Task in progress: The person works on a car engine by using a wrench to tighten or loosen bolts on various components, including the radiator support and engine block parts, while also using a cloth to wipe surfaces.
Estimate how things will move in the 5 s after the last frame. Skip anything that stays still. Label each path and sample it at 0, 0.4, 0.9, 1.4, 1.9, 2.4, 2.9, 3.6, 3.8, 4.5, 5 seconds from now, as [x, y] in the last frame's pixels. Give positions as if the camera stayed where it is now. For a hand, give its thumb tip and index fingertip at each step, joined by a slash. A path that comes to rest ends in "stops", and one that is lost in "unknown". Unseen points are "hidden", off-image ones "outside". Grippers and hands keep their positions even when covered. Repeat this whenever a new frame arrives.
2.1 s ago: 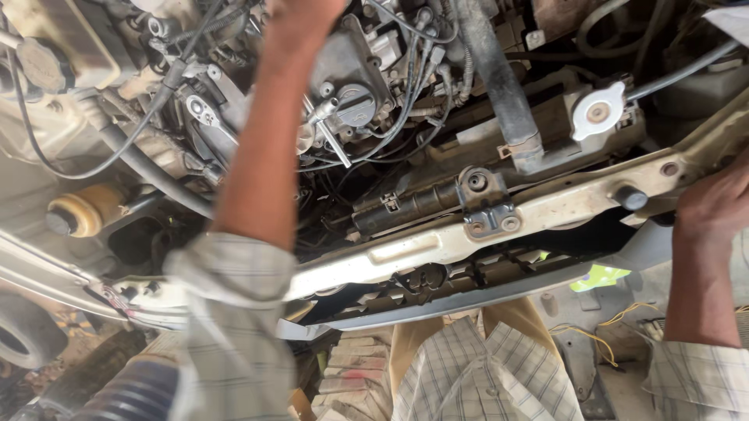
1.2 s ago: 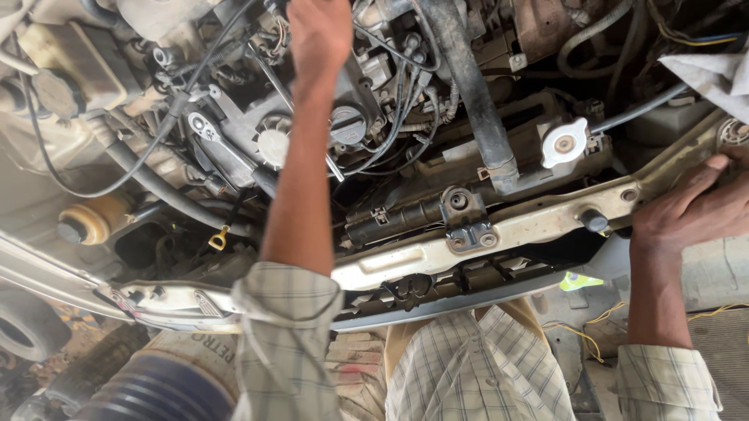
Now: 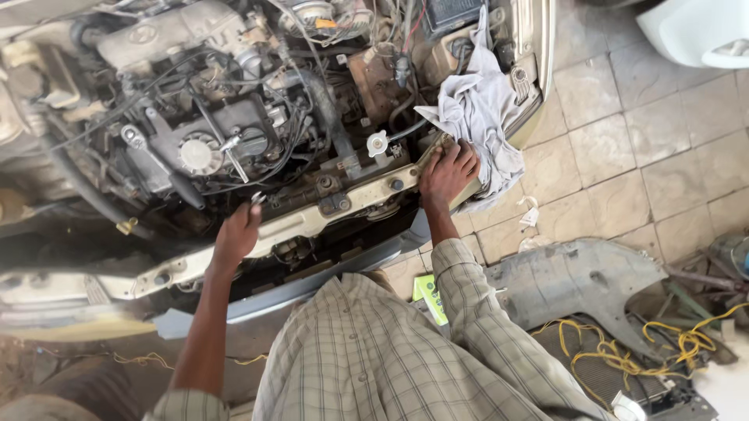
small silver wrench: [256, 200] [290, 234] [400, 222] [475, 200] [579, 95] [539, 25] [520, 26] [502, 7] [513, 36] [495, 18] [499, 22]
left hand: [257, 203]/[254, 208] [292, 241]/[300, 247] [409, 238]/[419, 236] [481, 220]/[469, 202] [464, 210]/[446, 197] [444, 167]/[433, 163] [456, 166]/[441, 167] [448, 166]/[439, 170] [447, 168]/[438, 171] stops
right hand: [439, 147]/[453, 141] [426, 172]/[441, 160] [406, 252]/[402, 237] [484, 209]/[482, 204] [569, 114]/[567, 108] [548, 12]/[547, 3] [525, 15]/[525, 6] [510, 5]/outside [527, 37]/[525, 21] outside [506, 18]/[508, 10]

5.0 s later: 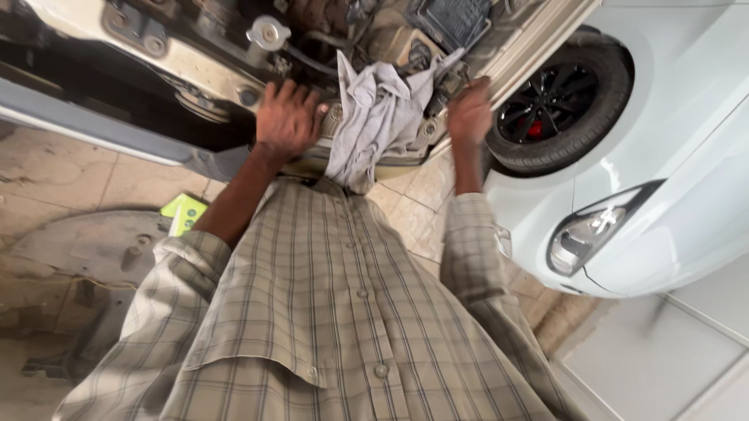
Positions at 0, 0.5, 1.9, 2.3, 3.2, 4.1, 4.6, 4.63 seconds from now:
small silver wrench: [462, 82] [457, 102] hidden hidden [459, 68] outside outside outside
left hand: [324, 106]/[312, 99] [323, 101]/[312, 95] [338, 131]/[323, 98] [345, 127]/[328, 96] [345, 122]/[322, 88] outside outside outside
right hand: [468, 86]/[473, 84] [471, 105]/[467, 105] [550, 15]/[544, 12] outside [466, 64]/[456, 57] outside outside outside

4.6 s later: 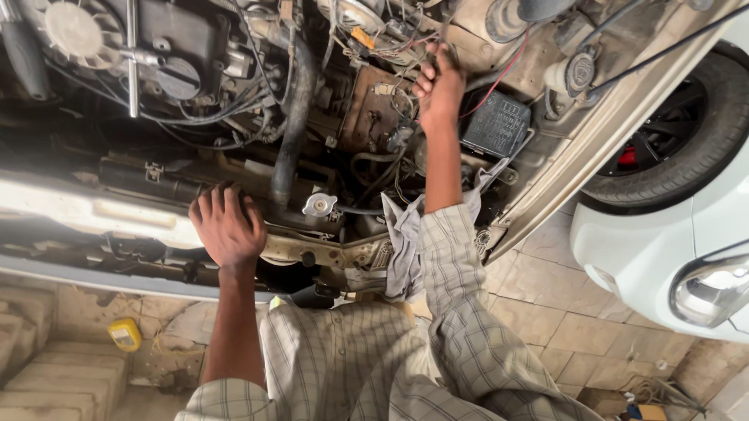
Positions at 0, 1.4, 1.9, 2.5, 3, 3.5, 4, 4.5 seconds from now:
small silver wrench: [444, 32] hidden outside [420, 0] [393, 5] [403, 17] [382, 157] [351, 210]
left hand: [248, 200]/[237, 187] [246, 197]/[233, 185] [245, 192]/[231, 178] [247, 191]/[235, 181] [249, 193]/[233, 180] [247, 186]/[232, 176] [249, 182]/[236, 175] [228, 209]/[203, 188]
right hand: [447, 49]/[432, 46] [452, 20]/[445, 21] [446, 15]/outside [415, 7]/outside [400, 28]/[395, 26] [398, 37]/[393, 48] [371, 180]/[365, 186] [354, 224]/[356, 226]

